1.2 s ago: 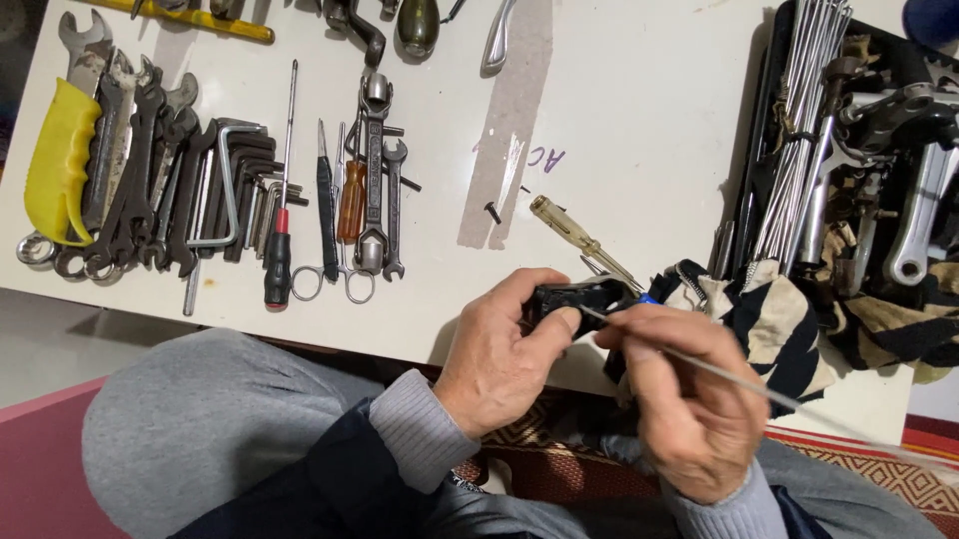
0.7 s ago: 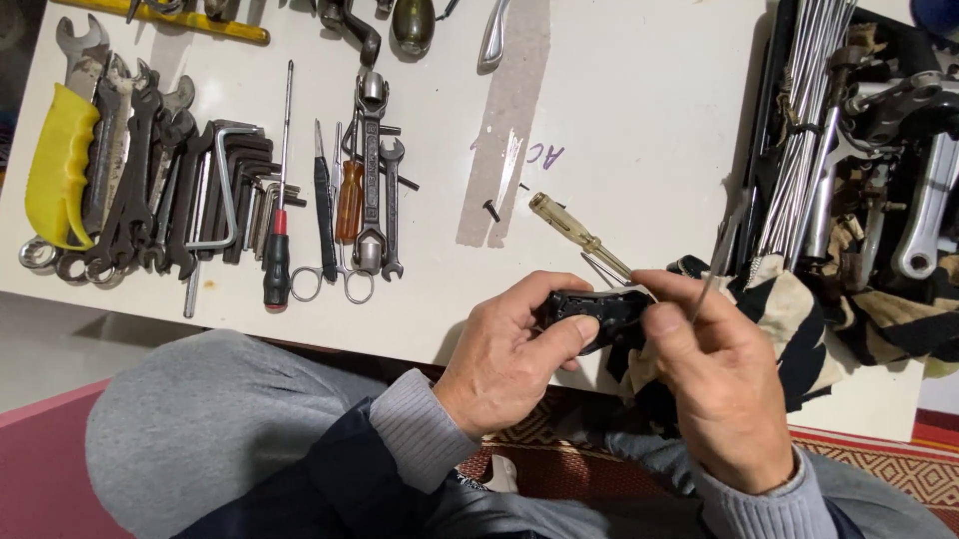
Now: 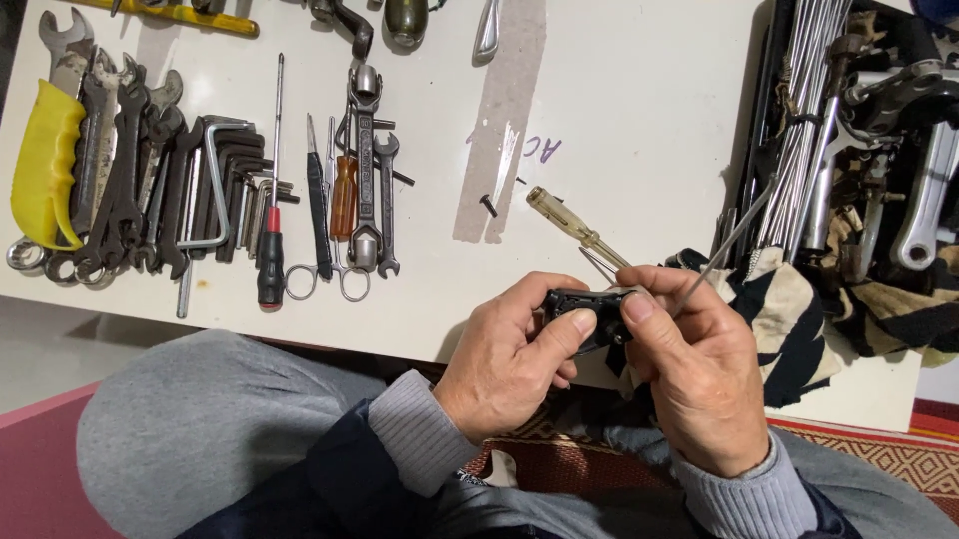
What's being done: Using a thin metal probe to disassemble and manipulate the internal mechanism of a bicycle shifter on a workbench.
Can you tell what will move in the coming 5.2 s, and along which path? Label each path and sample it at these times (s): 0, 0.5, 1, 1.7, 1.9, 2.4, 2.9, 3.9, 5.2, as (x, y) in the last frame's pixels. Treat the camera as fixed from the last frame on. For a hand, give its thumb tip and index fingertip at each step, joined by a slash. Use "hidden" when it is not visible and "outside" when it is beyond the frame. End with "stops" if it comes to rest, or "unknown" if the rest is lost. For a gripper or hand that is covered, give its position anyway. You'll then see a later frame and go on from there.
black bicycle shifter: (590, 313) (594, 319) (590, 317) (574, 286) (576, 292) (576, 293) (579, 298) (582, 303) (594, 292)
long thin metal probe: (721, 252) (727, 251) (732, 265) (797, 308) (834, 342) (817, 399) (811, 405) (801, 421) (835, 321)
left hand: (589, 316)/(588, 297) (586, 327)/(593, 300) (584, 322)/(589, 301) (546, 274)/(571, 275) (543, 276)/(579, 285) (545, 278)/(563, 306) (549, 286)/(571, 299) (553, 291)/(575, 308) (581, 299)/(586, 274)
right hand: (635, 297)/(624, 278) (635, 307)/(620, 286) (633, 301)/(615, 287) (765, 274)/(681, 277) (858, 305)/(740, 302) (672, 343)/(671, 328) (664, 344)/(661, 320) (654, 358)/(655, 338) (754, 309)/(749, 266)

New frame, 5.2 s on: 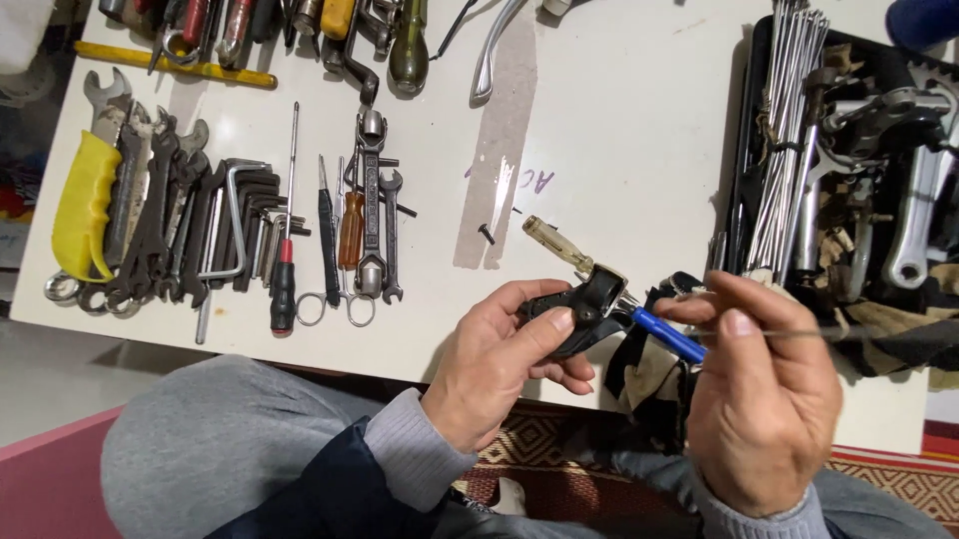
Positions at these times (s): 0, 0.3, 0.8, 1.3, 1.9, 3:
black bicycle shifter: (580, 310) (584, 320) (588, 331) (588, 329) (594, 331) (586, 324)
long thin metal probe: (802, 332) (692, 280) (689, 318) (698, 304) (709, 298) (711, 301)
left hand: (566, 316)/(574, 294) (575, 333)/(573, 301) (578, 346)/(576, 315) (573, 343)/(579, 311) (567, 344)/(578, 308) (572, 333)/(584, 306)
right hand: (728, 323)/(721, 283) (641, 331)/(629, 281) (629, 343)/(622, 294) (627, 339)/(622, 290) (636, 330)/(632, 301) (631, 321)/(619, 291)

